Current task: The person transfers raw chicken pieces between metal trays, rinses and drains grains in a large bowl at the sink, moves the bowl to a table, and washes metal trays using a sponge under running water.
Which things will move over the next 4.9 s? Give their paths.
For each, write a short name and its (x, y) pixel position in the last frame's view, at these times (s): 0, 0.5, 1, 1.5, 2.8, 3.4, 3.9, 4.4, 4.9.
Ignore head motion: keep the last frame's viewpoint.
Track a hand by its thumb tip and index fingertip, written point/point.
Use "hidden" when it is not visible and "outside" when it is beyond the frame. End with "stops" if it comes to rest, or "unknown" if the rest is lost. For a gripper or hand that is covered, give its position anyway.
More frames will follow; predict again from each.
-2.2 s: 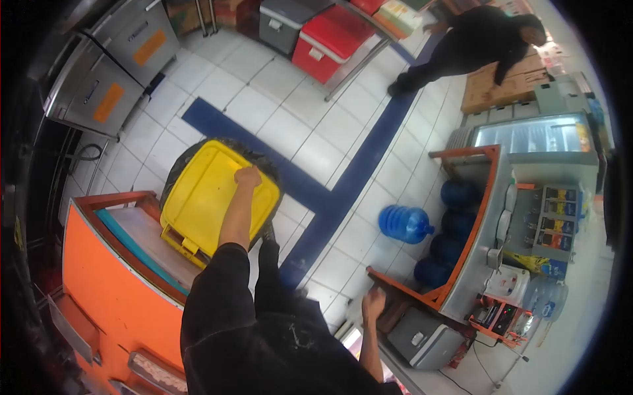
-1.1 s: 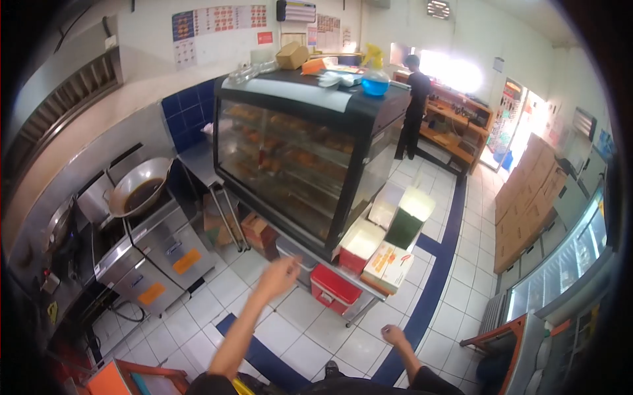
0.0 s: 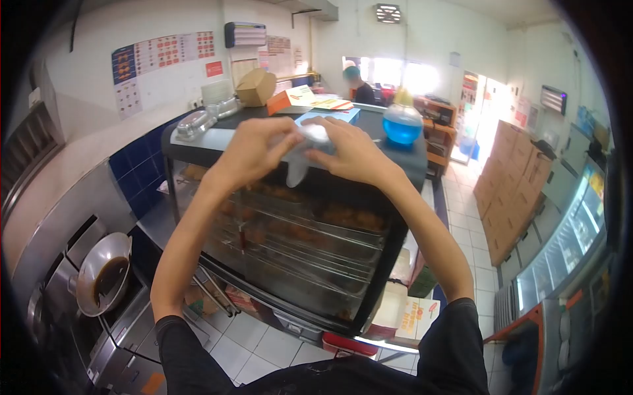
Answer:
left hand: (292, 139)/(289, 131) (292, 120)/(284, 124) (287, 110)/(286, 117) (274, 96)/(276, 110) (298, 373)/(297, 371) outside unknown
right hand: (313, 157)/(312, 127) (311, 137)/(309, 104) (309, 135)/(305, 115) (315, 134)/(309, 120) (293, 346)/(294, 356) outside unknown

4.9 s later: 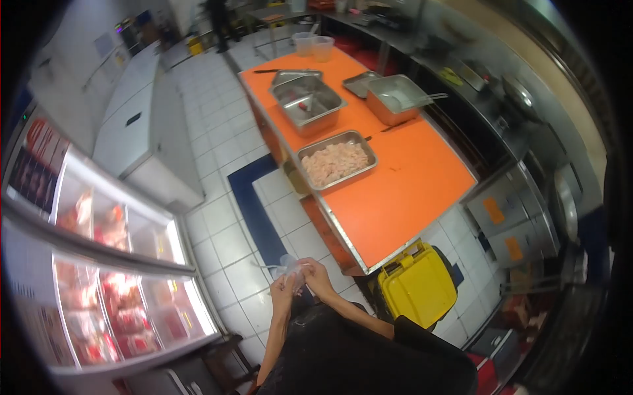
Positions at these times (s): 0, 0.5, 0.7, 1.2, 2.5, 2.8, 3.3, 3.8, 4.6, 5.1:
left hand: (294, 275)/(299, 279) (336, 223)/(331, 223) (352, 258)/(356, 257) (393, 356)/(397, 352) (480, 386)/(477, 383) (485, 369)/(486, 363) (488, 351)/(485, 348) (434, 365)/(432, 361) (333, 361)/(337, 359) (280, 266)/(280, 255)
right hand: (299, 269)/(297, 266) (342, 245)/(350, 242) (360, 273)/(363, 271) (394, 366)/(394, 366) (498, 384)/(499, 383) unknown

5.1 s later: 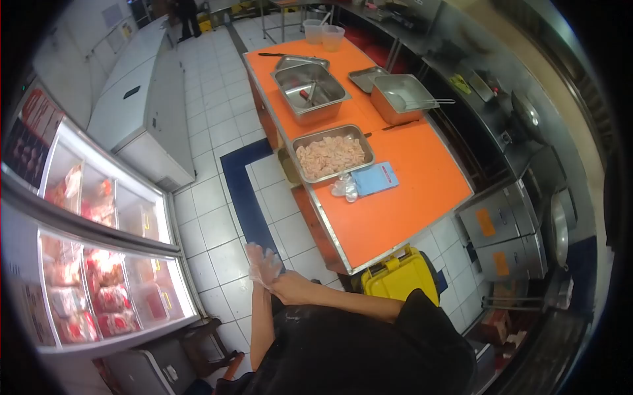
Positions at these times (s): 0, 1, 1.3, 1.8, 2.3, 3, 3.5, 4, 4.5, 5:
deep steel pan holding whisk and tongs: (311, 91) (311, 91) (311, 91) (338, 76) (341, 76) stops
shallow steel tray: (301, 63) (301, 63) (301, 63) (301, 63) (285, 85) (299, 128) (313, 118) stops
medium-depth steel tray: (331, 155) (331, 155) (331, 155) (331, 155) (331, 155) (333, 165) (328, 165) stops
raw chicken pieces: (331, 157) (331, 157) (331, 157) (331, 157) (331, 157) (331, 157) (327, 156) (329, 155) (330, 135) (327, 150)
left hand: (262, 255)/(264, 244) (279, 96)/(283, 101) (285, 91)/(285, 96) (292, 68)/(291, 71) (263, 83)/(260, 81) (270, 126)/(269, 133) (320, 152)/(333, 151) (322, 146)/(339, 148) (317, 117)/(329, 117) (328, 146)/(336, 150)
right hand: (274, 290)/(275, 286) (257, 129)/(259, 127) (289, 120)/(296, 123) (323, 88)/(323, 93) (322, 83)/(322, 88) (309, 174)/(314, 180) (306, 176)/(312, 184) stops

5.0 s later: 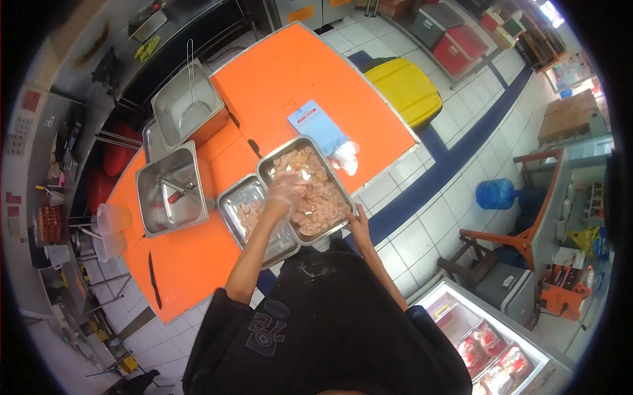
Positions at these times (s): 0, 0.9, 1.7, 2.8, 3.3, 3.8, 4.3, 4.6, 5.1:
raw chicken pieces: (307, 193) (308, 191) (254, 214) (305, 192) (306, 184) (265, 187) (297, 188) (298, 182) (253, 227)
left hand: (296, 192)/(298, 180) (319, 177)/(319, 172) (264, 215)/(257, 205) (239, 209)/(239, 212) (304, 173)/(297, 161) (276, 186)/(273, 185) (296, 197)/(294, 178) (297, 180)/(295, 171) (266, 230)/(261, 218)

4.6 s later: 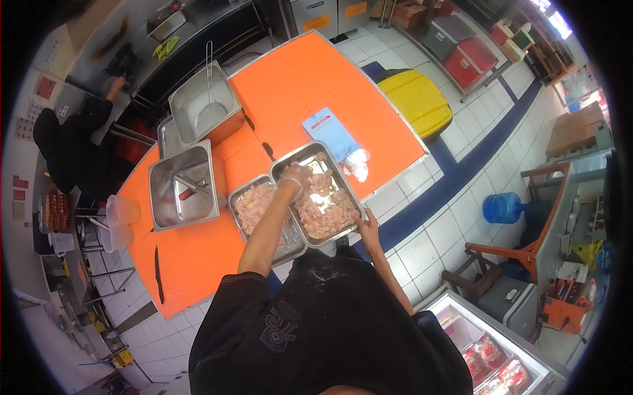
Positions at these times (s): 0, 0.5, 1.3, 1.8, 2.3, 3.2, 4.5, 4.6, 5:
raw chicken pieces: (309, 186) (263, 226) (273, 207) (261, 215) (261, 215) (269, 217) (304, 188) (274, 211) (261, 215)
left hand: (309, 183)/(307, 175) (276, 228)/(271, 217) (288, 212)/(283, 201) (289, 192)/(289, 182) (309, 189)/(305, 177) (282, 213)/(278, 207) (314, 184)/(312, 182) (298, 199)/(296, 195) (307, 194)/(309, 187)

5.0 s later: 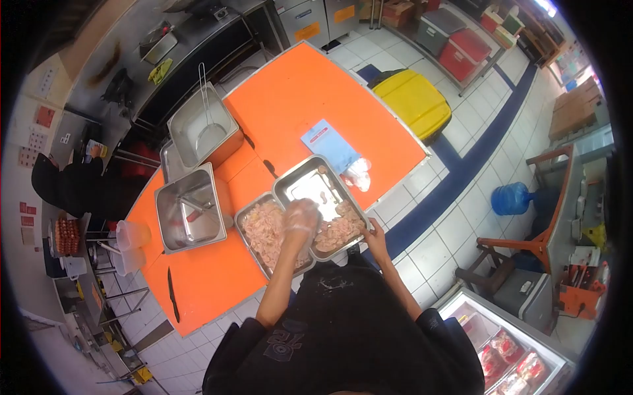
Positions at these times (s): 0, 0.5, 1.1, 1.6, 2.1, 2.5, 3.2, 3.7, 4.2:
left hand: (310, 210)/(311, 203) (330, 173)/(333, 175) (329, 187)/(325, 187) (285, 235)/(284, 230) (352, 226)/(345, 200) (335, 224)/(334, 219) (304, 254)/(301, 251) (340, 240)/(335, 234) (365, 227)/(357, 217)

